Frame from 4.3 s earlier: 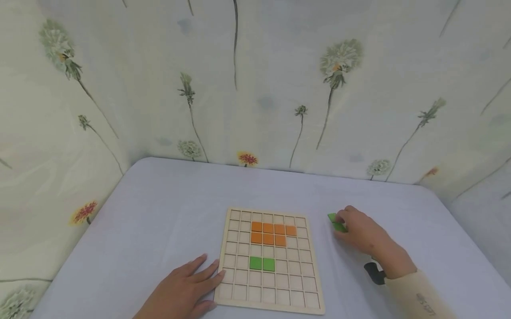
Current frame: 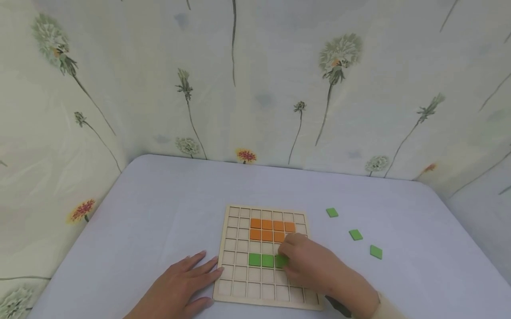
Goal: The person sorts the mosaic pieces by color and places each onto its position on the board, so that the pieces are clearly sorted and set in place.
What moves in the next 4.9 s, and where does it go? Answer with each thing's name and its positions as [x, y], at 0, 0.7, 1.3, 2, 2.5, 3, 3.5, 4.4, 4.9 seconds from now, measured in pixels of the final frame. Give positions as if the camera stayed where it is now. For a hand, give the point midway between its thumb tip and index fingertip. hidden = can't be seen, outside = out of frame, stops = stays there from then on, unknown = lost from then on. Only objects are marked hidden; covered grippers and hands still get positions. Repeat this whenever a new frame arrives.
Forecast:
green square tile: [376, 252] [376, 252] [376, 252] [376, 252] [376, 252] [376, 252] [376, 252] [372, 259] [362, 260]
right hand: [291, 261] [292, 259] [292, 261] [301, 259] [312, 257] [339, 251] [369, 247] [379, 260] [369, 259]

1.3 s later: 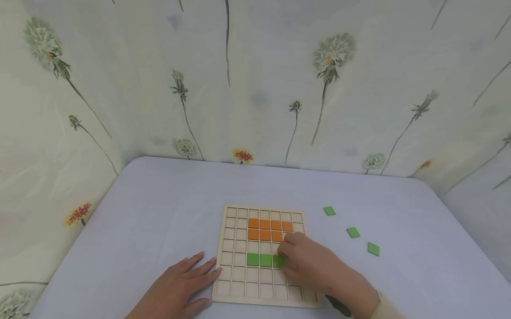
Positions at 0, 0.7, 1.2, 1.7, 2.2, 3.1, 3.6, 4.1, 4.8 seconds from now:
green square tile: [373, 249] [373, 249] [373, 249] [373, 249] [373, 249] [369, 256] [359, 257] [349, 264] [332, 268]
right hand: [290, 260] [298, 258] [310, 256] [337, 249] [366, 244] [376, 257] [367, 257] [357, 263] [340, 267]

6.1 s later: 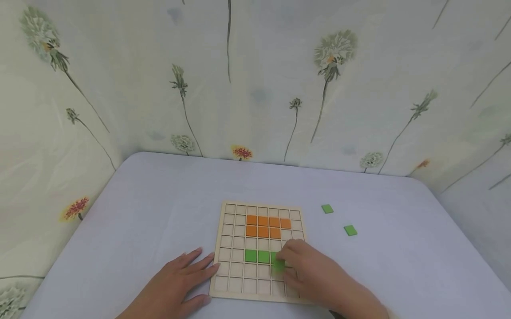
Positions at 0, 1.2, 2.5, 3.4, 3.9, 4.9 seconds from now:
green square tile: [278, 266] [250, 269] stops
right hand: [287, 265] [265, 267] [263, 268] [295, 246] [316, 216] [338, 208]

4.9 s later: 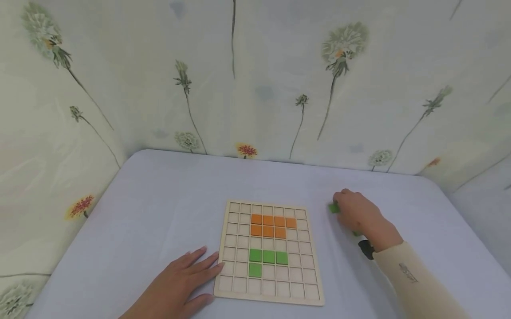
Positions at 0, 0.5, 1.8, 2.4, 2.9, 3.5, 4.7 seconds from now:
green square tile: [334, 207] [333, 210] [330, 228] [316, 241] [301, 256] [283, 269] [269, 271]
right hand: [344, 207] [344, 213] [342, 229] [330, 243] [316, 258] [300, 269] [286, 269]

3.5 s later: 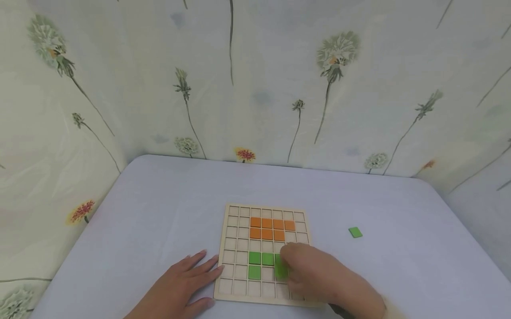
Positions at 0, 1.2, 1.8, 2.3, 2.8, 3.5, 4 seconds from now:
green square tile: [282, 270] [268, 273] stops
right hand: [298, 270] [285, 270] [286, 269] [298, 268] [318, 262] [351, 240] [362, 232]

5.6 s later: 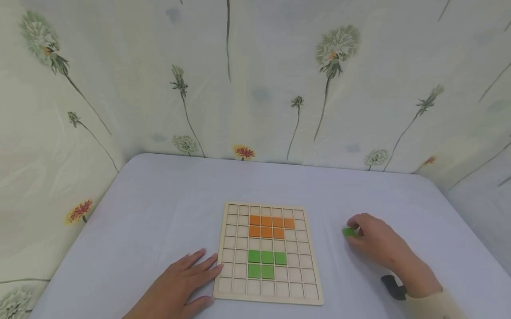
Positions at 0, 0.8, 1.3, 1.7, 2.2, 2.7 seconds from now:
green square tile: [349, 232] [325, 242] [305, 259] [293, 271] [284, 273] [280, 272]
right hand: [355, 231] [332, 241] [312, 257] [299, 268] [292, 270] [291, 271]

